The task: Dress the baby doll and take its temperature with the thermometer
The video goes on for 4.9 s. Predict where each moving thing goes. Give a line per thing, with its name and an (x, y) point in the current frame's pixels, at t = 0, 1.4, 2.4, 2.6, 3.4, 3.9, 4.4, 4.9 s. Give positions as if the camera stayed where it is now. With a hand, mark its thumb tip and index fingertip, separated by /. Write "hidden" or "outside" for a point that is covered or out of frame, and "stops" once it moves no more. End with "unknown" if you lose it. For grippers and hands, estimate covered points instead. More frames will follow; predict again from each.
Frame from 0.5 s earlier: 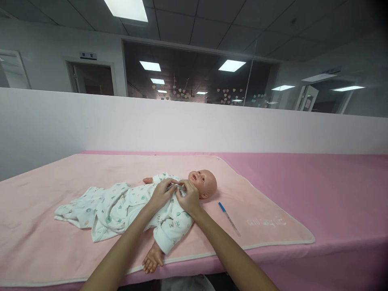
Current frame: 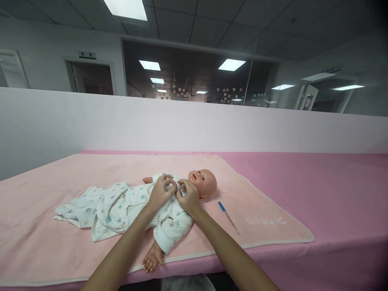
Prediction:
left hand: (175, 186)/(177, 188) (176, 183)/(177, 186) (163, 193)/(165, 190) (163, 193)/(165, 191) (164, 190)/(166, 190) (164, 189)/(165, 190) (164, 196)/(167, 192) (147, 202)/(150, 197)
right hand: (181, 189)/(178, 184) (182, 188)/(177, 183) (172, 190)/(169, 190) (171, 190)/(169, 191) (171, 189)/(168, 190) (170, 189)/(168, 190) (171, 190)/(168, 192) (150, 199)/(150, 198)

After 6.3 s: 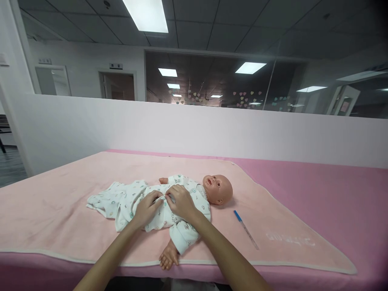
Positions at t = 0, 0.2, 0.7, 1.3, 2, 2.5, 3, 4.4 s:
glass thermometer with blue end: (246, 229) (246, 229) (246, 229) (246, 229) (246, 229) (245, 224) (195, 184) (231, 148)
left hand: (162, 198)/(164, 200) (163, 198)/(165, 198) (163, 198)/(167, 197) (163, 196)/(164, 198) (162, 200)/(165, 197) (163, 199)/(167, 194) (186, 184)/(186, 181) (189, 185)/(190, 188)
right hand: (167, 196)/(166, 197) (167, 196)/(166, 197) (167, 198)/(163, 195) (166, 201)/(163, 196) (199, 202)/(196, 198) (257, 235)/(252, 238) (210, 184)/(207, 188) (234, 136)/(248, 152)

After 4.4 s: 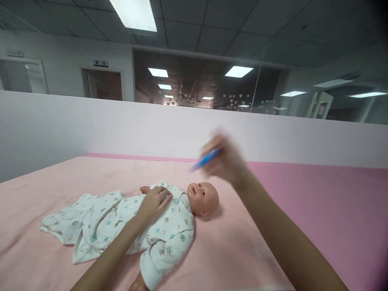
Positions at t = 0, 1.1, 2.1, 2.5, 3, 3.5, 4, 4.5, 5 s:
glass thermometer with blue end: (210, 157) (219, 239) stops
left hand: (171, 196)/(173, 198) (177, 201)/(180, 201) (173, 199)/(175, 199) (174, 200)/(177, 197) (173, 199)/(177, 196) (160, 209)/(162, 208) (157, 203)/(160, 204) (159, 205)/(162, 206) (157, 202)/(152, 208)
right hand: (214, 142)/(230, 160) (225, 239)/(214, 234) (177, 203)/(170, 192) (178, 202)/(172, 196) (177, 202)/(173, 192) (178, 204)/(172, 200) (176, 207)/(170, 205) stops

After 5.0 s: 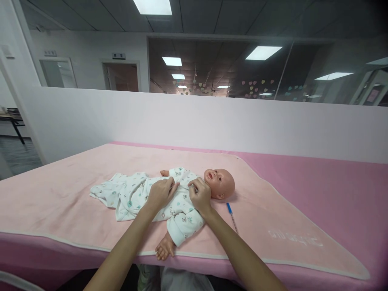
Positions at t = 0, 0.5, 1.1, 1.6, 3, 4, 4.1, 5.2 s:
glass thermometer with blue end: (233, 219) (233, 219) (233, 219) (233, 219) (233, 219) (233, 219) (232, 214) (193, 182)
left hand: (177, 183)/(173, 188) (163, 191)/(164, 193) (166, 192)/(165, 194) (165, 191)/(162, 194) (162, 194)/(160, 197) (190, 176)/(192, 175) (191, 177)/(192, 175) (182, 166)/(185, 173)
right hand: (195, 188)/(189, 188) (195, 187)/(189, 188) (195, 187)/(189, 188) (195, 188)/(189, 188) (194, 189)/(189, 189) (225, 220)/(228, 212) (225, 223)/(226, 217) (207, 180)/(201, 179)

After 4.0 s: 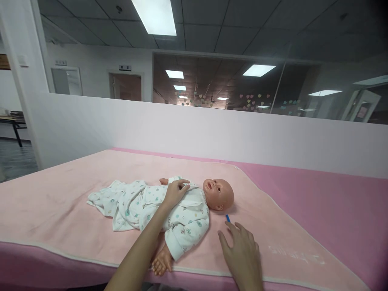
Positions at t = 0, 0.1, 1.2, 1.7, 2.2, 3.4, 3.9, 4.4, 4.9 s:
glass thermometer with blue end: (229, 222) (230, 226) (193, 191) hidden hidden hidden hidden hidden hidden
left hand: (189, 185)/(191, 184) (189, 186)/(191, 185) (181, 175)/(183, 182) (182, 175)/(184, 181) (181, 176)/(183, 182) (186, 183)/(179, 185) (186, 184)/(181, 182) (189, 190)/(183, 179) (189, 189)/(183, 179)
right hand: (223, 232)/(226, 224) (224, 236)/(225, 230) (206, 190)/(199, 189) (191, 183)/(187, 179) (190, 179)/(189, 176) (192, 186)/(187, 186) (191, 186)/(187, 187) (207, 178)/(205, 180) (218, 176)/(216, 180)

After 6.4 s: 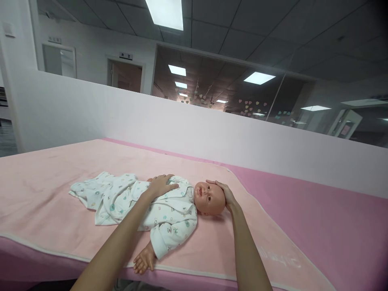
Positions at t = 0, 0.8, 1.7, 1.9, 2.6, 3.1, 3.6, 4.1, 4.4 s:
left hand: (178, 185)/(175, 176) (175, 181)/(176, 172) (177, 178)/(175, 185) (177, 178)/(175, 185) (177, 180)/(174, 188) (178, 182)/(177, 186) (178, 187)/(180, 187) stops
right hand: (215, 182)/(208, 180) (188, 187)/(188, 193) (178, 189)/(175, 187) (181, 187)/(177, 184) (190, 187)/(184, 188) (191, 182)/(185, 177) (212, 173)/(207, 168) stops

